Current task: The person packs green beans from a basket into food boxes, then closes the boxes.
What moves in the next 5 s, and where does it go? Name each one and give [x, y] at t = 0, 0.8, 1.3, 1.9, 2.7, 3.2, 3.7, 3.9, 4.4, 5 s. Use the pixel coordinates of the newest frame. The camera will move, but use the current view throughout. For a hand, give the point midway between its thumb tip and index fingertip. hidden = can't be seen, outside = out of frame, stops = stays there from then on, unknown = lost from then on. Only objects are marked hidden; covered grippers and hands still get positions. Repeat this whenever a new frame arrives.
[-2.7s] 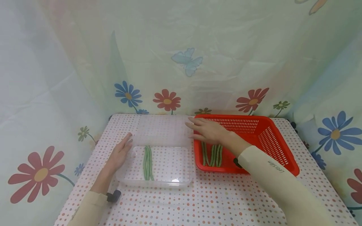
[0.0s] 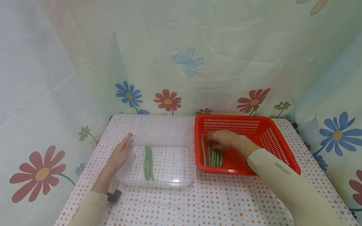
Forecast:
green bean: [210, 154] [211, 155] [209, 152] [204, 144] [198, 133] [188, 134] [172, 142] [169, 145] [162, 150] [154, 153]
right hand: [216, 147] [217, 148] [217, 146] [213, 140] [208, 129] [198, 133] [184, 139] [180, 142] [172, 146] [164, 150]

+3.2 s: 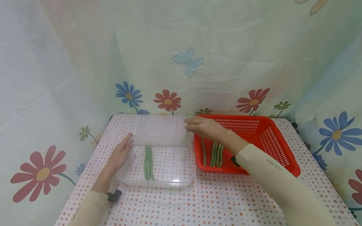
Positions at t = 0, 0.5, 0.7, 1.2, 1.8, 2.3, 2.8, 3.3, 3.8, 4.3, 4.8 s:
green bean: [188, 134] [172, 141] [169, 145] [162, 150] [155, 153] [152, 154] [149, 156] [146, 158] [146, 162] stops
right hand: [198, 133] [184, 139] [180, 142] [172, 146] [164, 149] [162, 149] [159, 150] [156, 152] [156, 156] [157, 158] [158, 158]

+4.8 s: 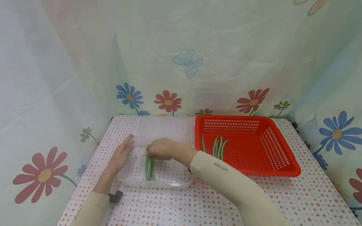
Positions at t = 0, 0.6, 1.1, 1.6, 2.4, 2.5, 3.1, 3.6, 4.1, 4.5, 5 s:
right hand: [158, 159] [157, 159] [154, 154] [150, 151] [161, 143] unknown

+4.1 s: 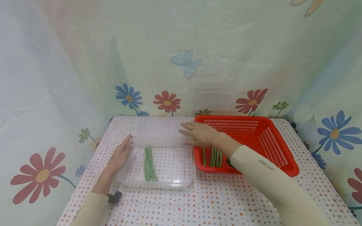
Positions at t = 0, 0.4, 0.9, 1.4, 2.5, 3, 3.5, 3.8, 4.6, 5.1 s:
right hand: [189, 138] [193, 136] [197, 136] [200, 135] [212, 141] [213, 145] [215, 149] [217, 150] [220, 150] [219, 149]

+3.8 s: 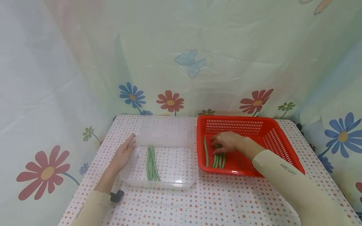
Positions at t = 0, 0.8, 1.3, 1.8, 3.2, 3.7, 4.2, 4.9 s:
green bean: [215, 155] [216, 154] [214, 154] [213, 152] [206, 135] [203, 133] [185, 138] [169, 147]
right hand: [220, 151] [223, 151] [223, 150] [221, 149] [216, 135] [211, 131] [194, 135] [178, 145]

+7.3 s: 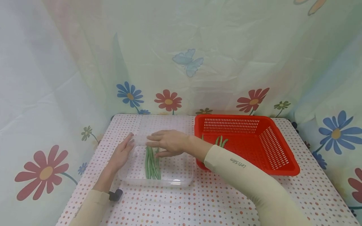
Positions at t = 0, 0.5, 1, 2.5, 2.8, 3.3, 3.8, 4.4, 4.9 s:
green bean: [217, 141] [217, 141] [217, 141] [217, 141] [217, 141] [217, 141] [217, 141] [215, 154] [212, 154]
right hand: [158, 152] [165, 147] [175, 143] [205, 137] [210, 137] [215, 141] [219, 147] [221, 151] [219, 151]

